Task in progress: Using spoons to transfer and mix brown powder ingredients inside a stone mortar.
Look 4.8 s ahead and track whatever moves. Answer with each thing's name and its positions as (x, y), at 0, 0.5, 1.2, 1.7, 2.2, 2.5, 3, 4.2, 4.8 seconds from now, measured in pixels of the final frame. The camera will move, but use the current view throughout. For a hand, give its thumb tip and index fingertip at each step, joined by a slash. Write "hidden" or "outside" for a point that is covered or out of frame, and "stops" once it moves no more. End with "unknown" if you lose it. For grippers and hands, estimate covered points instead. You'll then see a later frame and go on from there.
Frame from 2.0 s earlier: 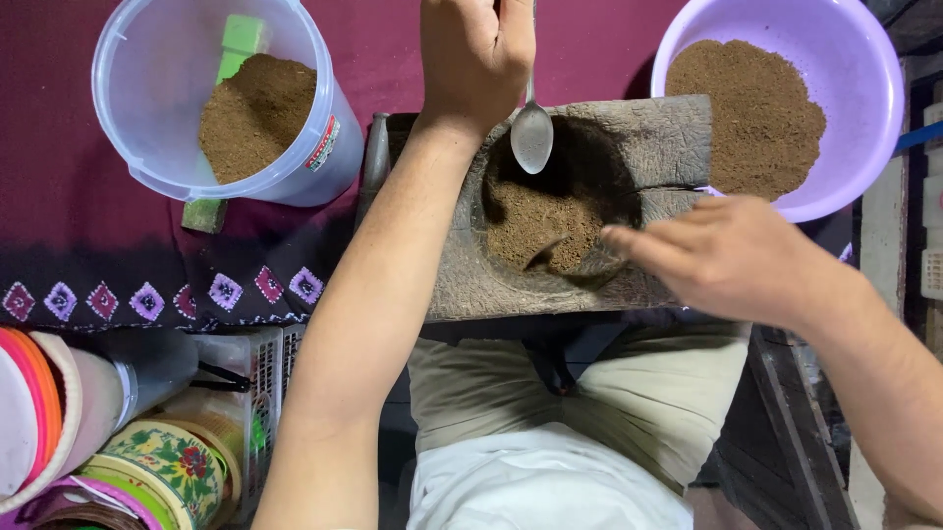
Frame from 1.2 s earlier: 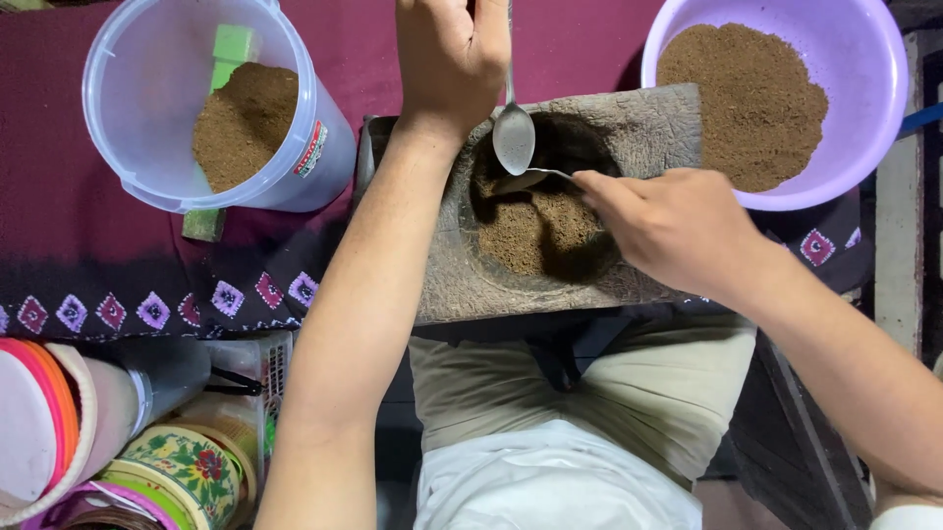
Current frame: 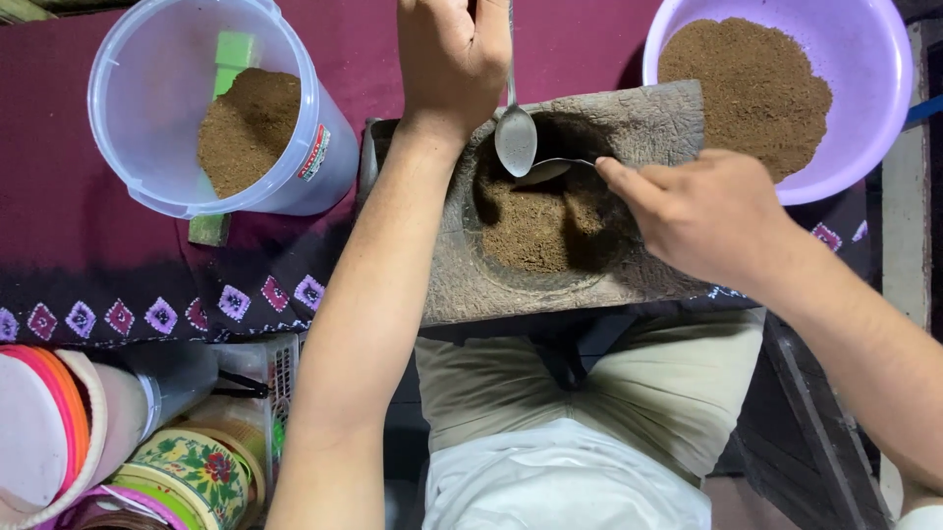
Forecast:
metal spoon: hidden hidden hidden (512, 115) (514, 111) (518, 108) (521, 104) (531, 110) (513, 122)
metal spoon: (581, 162) (606, 168) (619, 221) (608, 240) (577, 264) (578, 250) (871, 38) (830, 140) (852, 165)
right hand: (648, 197)/(604, 173) (664, 216)/(628, 180) (679, 250)/(640, 223) (654, 258)/(627, 235) (609, 259)/(627, 272) (604, 232)/(604, 245) (923, 44)/(907, 45) (838, 148)/(832, 144) (838, 170)/(853, 166)

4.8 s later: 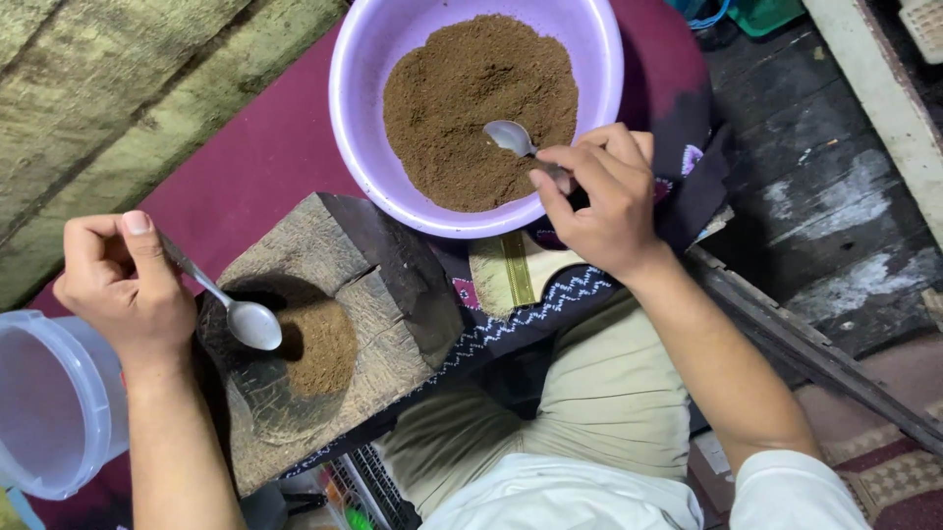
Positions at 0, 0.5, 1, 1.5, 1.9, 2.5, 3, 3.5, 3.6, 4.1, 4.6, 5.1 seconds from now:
metal spoon: (221, 296) (228, 298) (216, 308) (215, 313) (210, 319) (216, 310) (214, 313) (200, 340) (194, 347) (190, 348) (193, 343) (204, 360)
metal spoon: (539, 158) (522, 148) (371, 204) (210, 394) (233, 403) (235, 441) (252, 453) (198, 480) (210, 486) (261, 466) (266, 453) (231, 461)
left hand: (129, 214)/(137, 241) (151, 213)/(166, 256) (190, 216)/(190, 241) (148, 232)/(154, 251) (140, 235)/(141, 256) (144, 230)/(152, 251) (139, 235)/(152, 253) (109, 267)/(129, 277) (100, 275)/(121, 284) (90, 278)/(118, 288) (94, 266)/(118, 278) (113, 278)/(130, 288)
right hand: (532, 168)/(540, 159) (528, 155)/(519, 149) (426, 264)/(406, 234) (262, 417)/(215, 415) (267, 452)/(260, 427) (254, 492)/(260, 459) (271, 502)/(273, 480) outside/(240, 501) (252, 526)/(246, 501) (311, 485)/(289, 489) (308, 468)/(291, 479) (298, 451)/(249, 486)

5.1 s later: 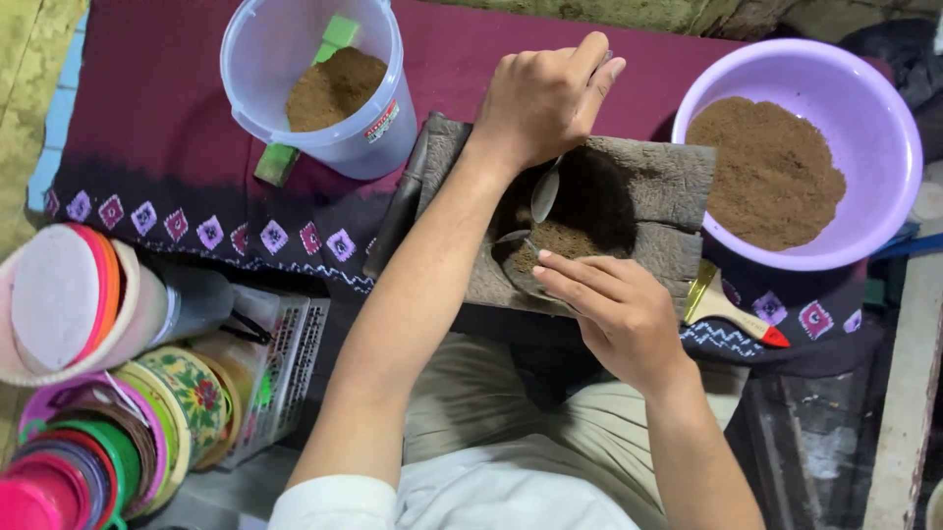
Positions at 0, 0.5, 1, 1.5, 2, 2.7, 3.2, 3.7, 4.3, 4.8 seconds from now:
metal spoon: (556, 165) (551, 168) (554, 169) (557, 170) (558, 172) (559, 173) (555, 173) (548, 184) (522, 210) (520, 211)
metal spoon: (532, 246) (587, 234) (578, 241) (581, 240) (580, 242) (580, 240) (579, 241) (581, 253) stops
left hand: (616, 64)/(590, 78) (604, 67)/(582, 80) (603, 68)/(579, 84) (604, 68)/(578, 90) (602, 71)/(575, 95) (605, 75)/(578, 99) (602, 75)/(574, 101) (598, 90)/(577, 103) (579, 126)/(549, 132) (577, 128)/(549, 131)
right hand: (586, 281)/(544, 274) (631, 259)/(596, 256) (614, 256)/(592, 250) (615, 257)/(596, 252) (613, 259)/(596, 256) (611, 261)/(599, 255) (617, 261)/(594, 256) (634, 269)/(592, 267) (624, 267)/(602, 271) (619, 268)/(600, 272)

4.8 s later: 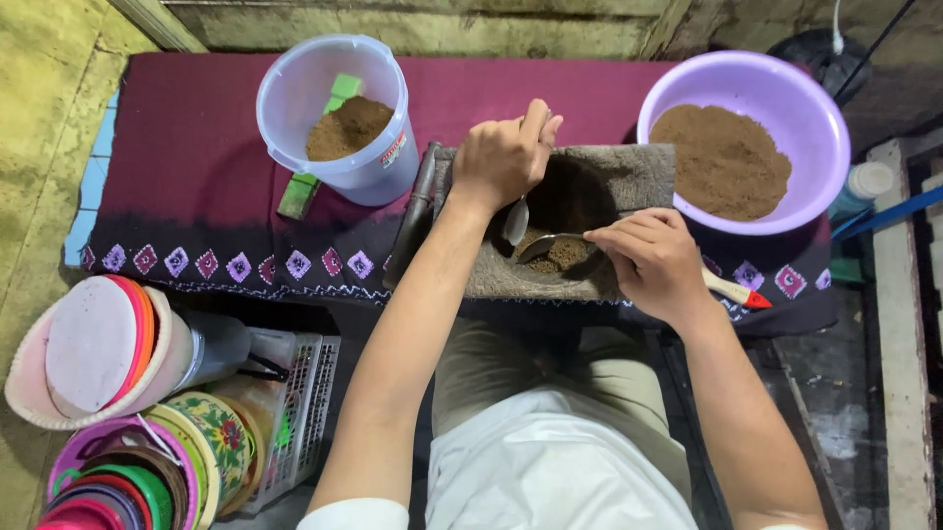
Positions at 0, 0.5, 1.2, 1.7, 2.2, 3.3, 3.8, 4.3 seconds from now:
metal spoon: (522, 202) (518, 203) (519, 199) (523, 198) (524, 192) (524, 183) stops
metal spoon: (572, 236) (575, 235) (585, 251) (573, 262) (749, 153) (628, 213) (579, 224) (579, 224)
left hand: (559, 128)/(537, 135) (553, 123)/(536, 136) (555, 119)/(536, 128) (554, 118)/(536, 128) (553, 116)/(535, 126) (553, 104)/(534, 116) (559, 103)/(536, 112) (560, 100)/(537, 112)
right hand: (610, 240)/(594, 245) (627, 239)/(586, 230) (632, 249)/(613, 247) (607, 257)/(604, 255) (803, 158)/(786, 158) (668, 213)/(672, 189) (768, 201)/(874, 164) (781, 210)/(839, 173)

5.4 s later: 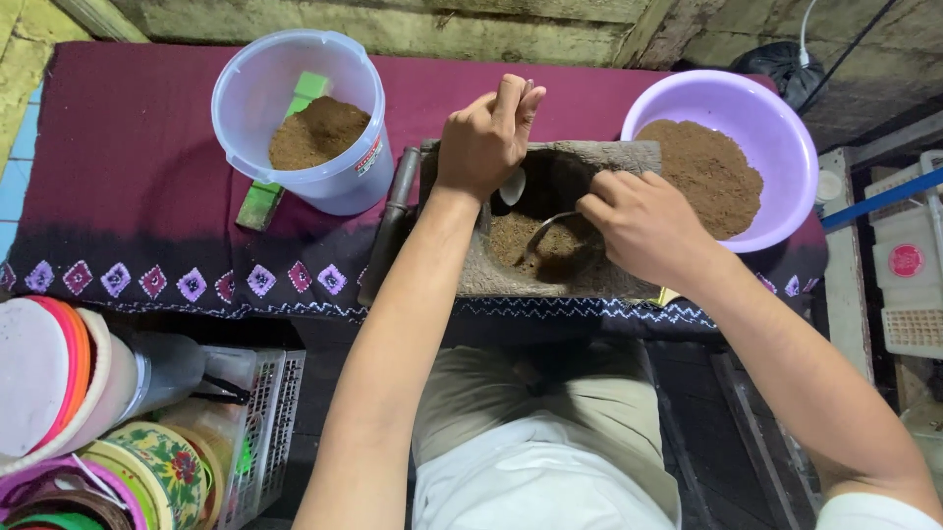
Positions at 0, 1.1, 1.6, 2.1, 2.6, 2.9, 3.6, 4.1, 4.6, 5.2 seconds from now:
metal spoon: (516, 168) (523, 125) (528, 123) (529, 124) (528, 126) (527, 124) (525, 126) stops
metal spoon: (561, 216) (560, 232) (544, 225) (579, 183) (589, 235) (578, 202) (560, 211) (589, 196) (579, 231) (544, 236)
left hand: (539, 95)/(520, 106) (506, 72)/(497, 73) stops
right hand: (606, 229)/(589, 210) (610, 233)/(569, 215) (598, 229)/(556, 213) (615, 215)/(585, 189) (636, 259)/(603, 231) (610, 226)/(587, 201) (598, 232)/(569, 208) (619, 233)/(597, 205) (614, 256)/(589, 228) (605, 255)/(557, 228)

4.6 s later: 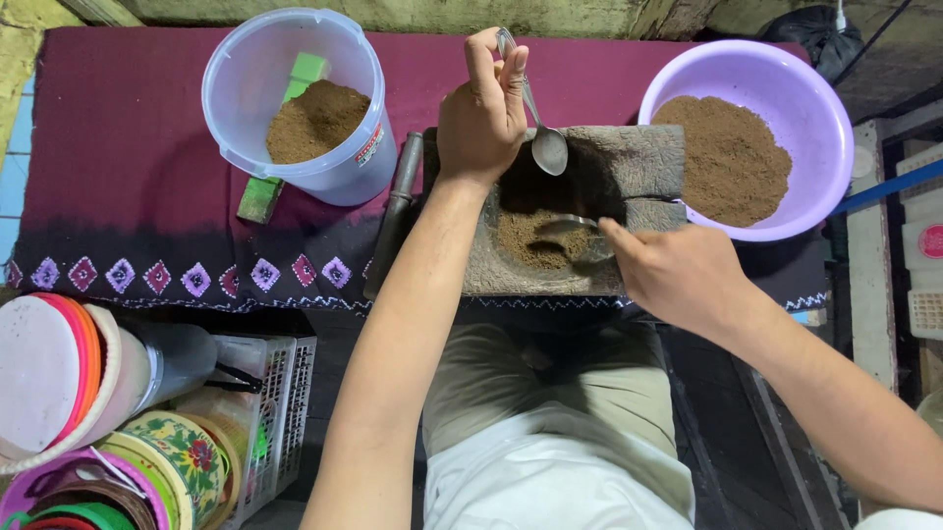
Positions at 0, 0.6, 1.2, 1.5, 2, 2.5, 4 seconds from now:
metal spoon: (592, 224) (555, 230) (555, 225) (576, 220) (589, 230) (585, 255) (867, 110)
right hand: (629, 249)/(603, 220) (619, 248)/(568, 220) (617, 227)/(569, 212) (640, 223)/(587, 209) (645, 235)/(605, 220) (627, 260)/(618, 265) (871, 138)/(874, 130)

